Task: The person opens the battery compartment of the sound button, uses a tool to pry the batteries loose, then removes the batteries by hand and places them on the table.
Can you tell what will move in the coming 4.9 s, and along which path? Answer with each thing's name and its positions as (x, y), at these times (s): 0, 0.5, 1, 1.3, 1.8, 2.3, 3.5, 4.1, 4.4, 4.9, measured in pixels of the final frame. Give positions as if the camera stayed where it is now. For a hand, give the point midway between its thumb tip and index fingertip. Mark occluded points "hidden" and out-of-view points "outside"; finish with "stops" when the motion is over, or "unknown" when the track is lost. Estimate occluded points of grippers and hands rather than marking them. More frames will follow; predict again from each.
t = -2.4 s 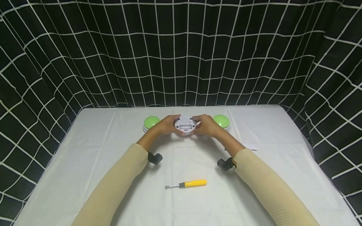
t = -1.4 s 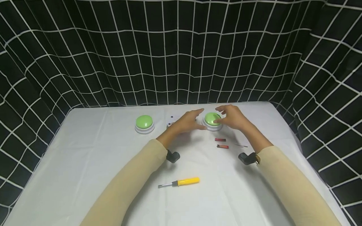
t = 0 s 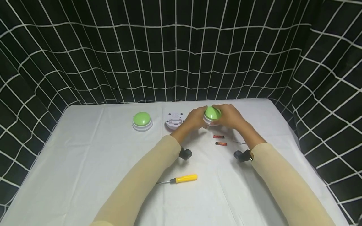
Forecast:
green and white sound button: (212, 116) (210, 113) (201, 117) (196, 124) (186, 139) (177, 146) (176, 144) (177, 149) stops
white battery cover: hidden hidden hidden hidden (185, 143) (178, 150) (177, 148) (177, 153) stops
left hand: (214, 117) (210, 114) (203, 116) (198, 121) (193, 130) (188, 134) (184, 141) (183, 145) stops
right hand: (217, 115) (215, 112) (208, 114) (204, 118) (197, 131) (191, 137) (188, 141) (189, 145) stops

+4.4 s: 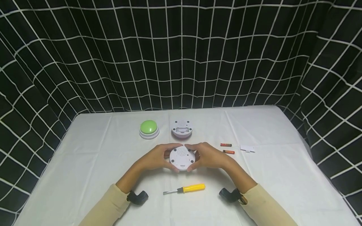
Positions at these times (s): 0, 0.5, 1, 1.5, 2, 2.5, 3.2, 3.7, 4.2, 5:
white battery cover: (183, 161) (182, 161) (180, 163) (178, 163) (178, 162) (178, 162) (178, 162) (178, 162) (178, 160) (189, 155)
right hand: (194, 153) (193, 153) (189, 155) (190, 160) (192, 160) (192, 160) (190, 159) (193, 156) (195, 156) (202, 152)

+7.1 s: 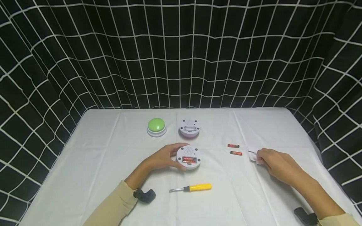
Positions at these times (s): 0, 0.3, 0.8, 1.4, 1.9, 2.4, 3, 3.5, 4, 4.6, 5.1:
yellow-handled screwdriver: (192, 188) (192, 188) (192, 188) (192, 188) (192, 188) (191, 188) (192, 187) (195, 164) (202, 154) (209, 148) (208, 148)
right hand: (262, 158) (261, 159) (253, 155) (223, 165) (208, 178) (201, 183) (203, 181) (206, 163) (211, 153) (216, 147) (215, 147)

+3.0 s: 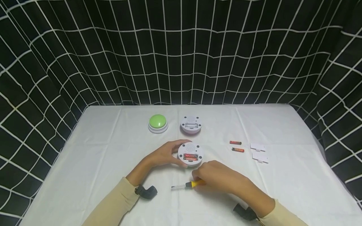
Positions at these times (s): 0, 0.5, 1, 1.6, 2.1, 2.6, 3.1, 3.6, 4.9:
yellow-handled screwdriver: (193, 184) (197, 162) (204, 151) (211, 145) (210, 146) stops
right hand: (205, 178) (208, 160) (213, 150) (218, 144) (217, 145) (216, 146) (216, 145) (217, 145) (215, 147)

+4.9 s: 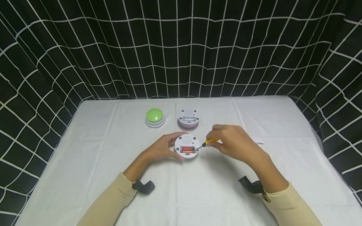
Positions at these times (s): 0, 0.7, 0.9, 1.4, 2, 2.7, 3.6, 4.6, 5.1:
yellow-handled screwdriver: (207, 143) (206, 143) (205, 144) (205, 143) (206, 144) (205, 146) (211, 143) (187, 167) (188, 173)
right hand: (213, 142) (212, 142) (211, 143) (212, 142) (212, 142) (213, 144) (216, 141) (197, 162) (202, 168)

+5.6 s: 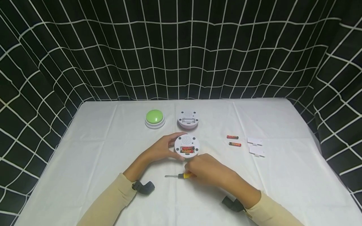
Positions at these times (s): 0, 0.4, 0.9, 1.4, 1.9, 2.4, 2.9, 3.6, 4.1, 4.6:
red battery: (188, 148) (188, 148) (188, 148) (189, 148) (189, 149) (189, 149) (189, 149) (196, 147) (212, 146) (225, 147)
right hand: (197, 171) (198, 171) (199, 161) (203, 144) (200, 145) (200, 146) (201, 145) (208, 144) (222, 144) (233, 144)

